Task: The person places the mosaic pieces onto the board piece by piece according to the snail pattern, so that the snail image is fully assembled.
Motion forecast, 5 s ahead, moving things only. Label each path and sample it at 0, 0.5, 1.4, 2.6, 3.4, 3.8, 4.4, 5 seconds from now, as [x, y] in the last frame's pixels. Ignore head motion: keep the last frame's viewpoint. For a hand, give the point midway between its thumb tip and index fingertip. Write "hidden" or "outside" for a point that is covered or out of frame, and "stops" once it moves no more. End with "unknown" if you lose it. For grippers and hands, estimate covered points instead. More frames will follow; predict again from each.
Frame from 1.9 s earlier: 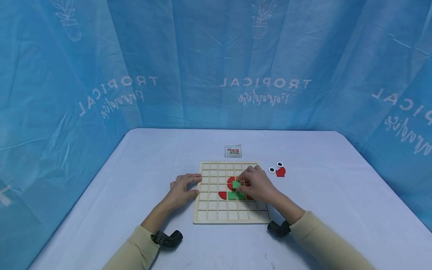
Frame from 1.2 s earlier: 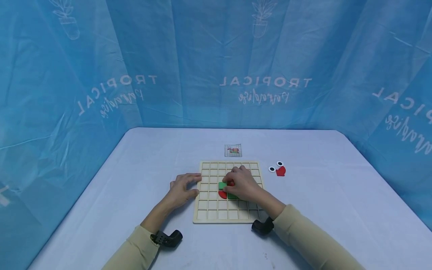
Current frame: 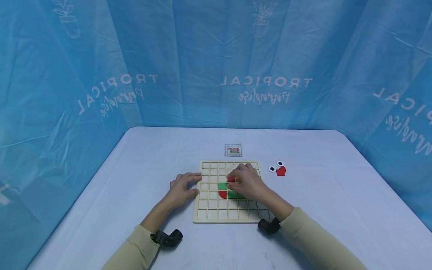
red quarter-circle tile: [280, 173] [280, 173] [280, 173] [281, 179] [260, 176] [237, 176] [223, 173] [221, 177]
right hand: [223, 182] [250, 177] [273, 173] [275, 179] [254, 178] [230, 177] [216, 174] [214, 178]

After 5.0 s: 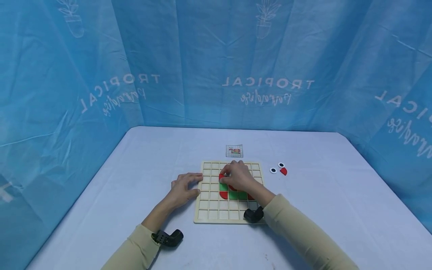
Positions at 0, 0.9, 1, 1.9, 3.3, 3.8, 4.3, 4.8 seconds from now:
red quarter-circle tile: [284, 171] [284, 171] [284, 171] [284, 170] [284, 174] [284, 175] [257, 172] [227, 174]
right hand: [216, 178] [219, 175] [223, 172] [277, 170] [281, 175] [281, 174] [254, 173] [223, 175]

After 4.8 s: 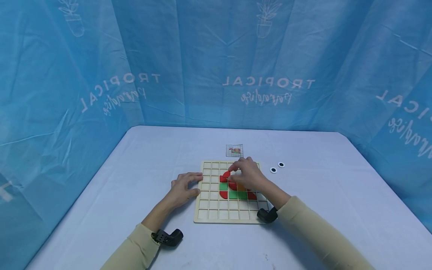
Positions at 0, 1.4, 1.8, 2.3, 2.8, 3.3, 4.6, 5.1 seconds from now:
red quarter-circle tile: [227, 174] [216, 179] stops
round black-and-white eye piece: [273, 170] [273, 170] [273, 170] [273, 170] [273, 170] [274, 170] [226, 166] [223, 169]
right hand: [224, 175] [212, 178] [232, 167] [261, 166] [267, 169] [269, 170] [221, 167] [218, 169]

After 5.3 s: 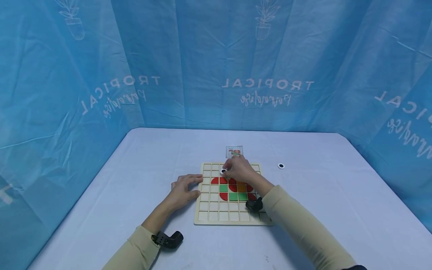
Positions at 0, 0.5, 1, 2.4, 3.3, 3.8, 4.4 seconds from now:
round black-and-white eye piece: [281, 166] [281, 166] hidden [282, 166] [249, 163] [220, 167] [214, 172]
right hand: [218, 172] [218, 173] [245, 162] [276, 166] [244, 164] [215, 168] [210, 172]

